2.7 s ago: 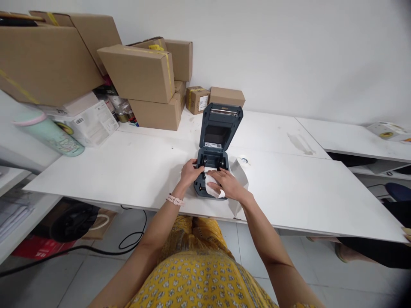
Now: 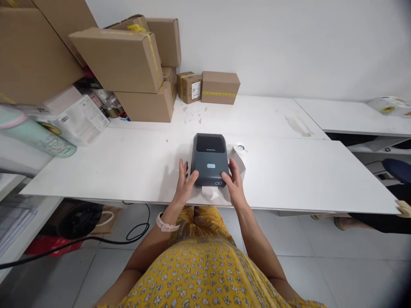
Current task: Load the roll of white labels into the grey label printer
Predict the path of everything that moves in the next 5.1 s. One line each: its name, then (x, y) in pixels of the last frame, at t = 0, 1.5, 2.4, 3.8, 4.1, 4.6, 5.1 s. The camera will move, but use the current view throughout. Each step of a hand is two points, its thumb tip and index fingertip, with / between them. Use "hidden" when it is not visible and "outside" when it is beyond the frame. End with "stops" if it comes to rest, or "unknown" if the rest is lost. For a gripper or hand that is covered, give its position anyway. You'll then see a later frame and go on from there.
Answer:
grey label printer: (210, 160) (210, 159) (211, 153) (211, 143) stops
small white label roll: hidden hidden (210, 166) (208, 163) (219, 158) (267, 171) (259, 167)
left hand: (197, 171)/(181, 159) (212, 190)/(209, 203) (187, 150)/(189, 146) (197, 159)/(194, 145) stops
right hand: (223, 173)/(228, 159) (215, 175)/(213, 167) (229, 153)/(230, 131) (211, 162)/(194, 150) (223, 164)/(210, 144) (264, 175)/(260, 163) (266, 168)/(268, 152)

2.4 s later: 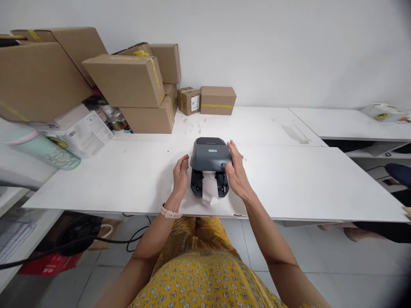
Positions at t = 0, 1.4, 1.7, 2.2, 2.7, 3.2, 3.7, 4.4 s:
grey label printer: (210, 163) (210, 153) stops
small white label roll: (209, 175) (208, 172) (219, 167) (267, 180) (258, 175) stops
large white label roll: (239, 160) (239, 160) (239, 160) (239, 160) (239, 160) (239, 158) (225, 161) (206, 165)
left hand: (187, 160)/(189, 156) (197, 168)/(194, 154) (193, 168)/(193, 152) stops
right hand: (227, 163)/(228, 143) (211, 171)/(195, 159) (223, 174)/(209, 154) (264, 184)/(260, 172) (266, 177)/(266, 160) (239, 166)/(237, 154) unknown

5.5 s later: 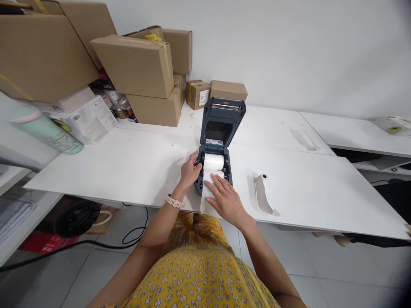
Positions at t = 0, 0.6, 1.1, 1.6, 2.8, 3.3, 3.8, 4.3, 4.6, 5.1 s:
grey label printer: (217, 147) (217, 148) (215, 162) (215, 167) (215, 168) (215, 166) (216, 166) (215, 168) (215, 168) (218, 160)
left hand: (200, 164)/(198, 151) (211, 185)/(195, 167) (210, 192)/(193, 171) (207, 173)/(195, 160) unknown
right hand: (207, 198)/(205, 182) (243, 142)/(241, 130) (241, 152)/(229, 148) (227, 181)/(237, 167) (227, 184)/(221, 171) (217, 183)/(215, 176) (221, 186)/(222, 174) (231, 185)/(239, 169) (234, 184)/(235, 172) (242, 152)/(243, 136)

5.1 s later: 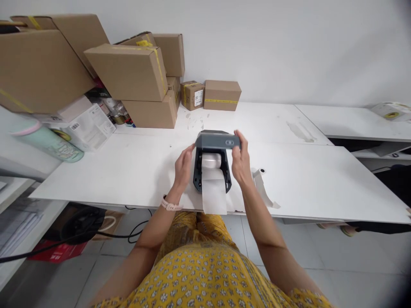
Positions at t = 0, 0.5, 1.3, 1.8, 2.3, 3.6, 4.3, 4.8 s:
grey label printer: (214, 157) (214, 148) stops
small white label roll: (261, 173) (261, 173) (261, 173) (261, 173) (262, 172) (209, 169) stops
large white label roll: (211, 161) (211, 161) (239, 150) (239, 155) stops
left hand: (190, 156)/(194, 148) (198, 165)/(197, 159) (196, 165)/(196, 159) (196, 165)/(196, 159) (196, 165)/(196, 159) (200, 165)/(197, 159) (203, 164)/(198, 159) (207, 166)/(198, 158)
right hand: (235, 148)/(236, 132) (228, 117)/(235, 106) (237, 162)/(231, 132) (237, 162)/(236, 145) (258, 176)/(257, 171) (213, 178)/(204, 175) (209, 188)/(201, 180) (217, 183)/(209, 177)

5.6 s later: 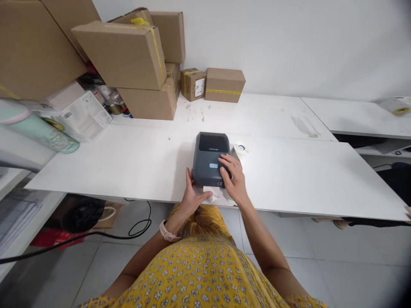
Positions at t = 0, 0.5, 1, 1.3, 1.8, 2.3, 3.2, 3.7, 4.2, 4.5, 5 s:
grey label printer: (211, 159) (212, 159) (213, 160) (212, 160) (213, 158) (214, 158) (214, 140) stops
small white label roll: hidden hidden hidden hidden hidden hidden (211, 162) (211, 162) (269, 176) (262, 169) (260, 169)
left hand: (212, 192)/(186, 168) (205, 173)/(195, 161) (200, 187)/(200, 189) (217, 187)/(215, 197) (197, 180)/(199, 192) (193, 167)/(193, 158) (201, 158)/(196, 142) (198, 158)/(194, 139) stops
right hand: (224, 169)/(217, 158) (223, 171)/(233, 161) (224, 172)/(233, 157) (224, 173)/(232, 157) (215, 175)/(213, 168) (225, 178)/(230, 158) (215, 153)/(208, 154) (212, 163)/(201, 156) (266, 181)/(265, 174) (260, 174)/(258, 163) (238, 158)/(238, 145)

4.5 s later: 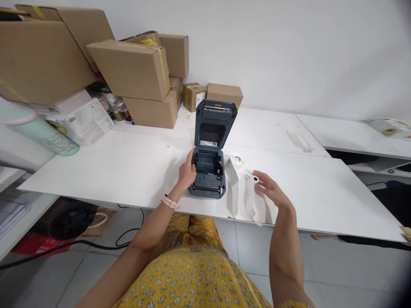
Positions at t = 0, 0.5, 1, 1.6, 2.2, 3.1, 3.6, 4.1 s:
grey label printer: (211, 150) (210, 150) (211, 147) (211, 148) (211, 149) (210, 151) (209, 161) (209, 168)
large white label roll: (236, 162) (235, 160) (210, 159) (207, 164) (207, 163) (207, 165) (207, 165) hidden
left hand: (195, 165)/(193, 149) (194, 166)/(193, 149) (193, 166)/(191, 150) (193, 165)/(190, 150) (194, 165)/(191, 150) (201, 180)/(191, 166) (200, 191)/(188, 172) (195, 173)/(187, 167)
right hand: (255, 185)/(253, 174) (234, 169)/(234, 156) (214, 170)/(208, 154) (204, 172)/(201, 157) (199, 196)/(196, 180) (227, 152)/(226, 137) (239, 142)/(225, 134) (221, 177)/(228, 166)

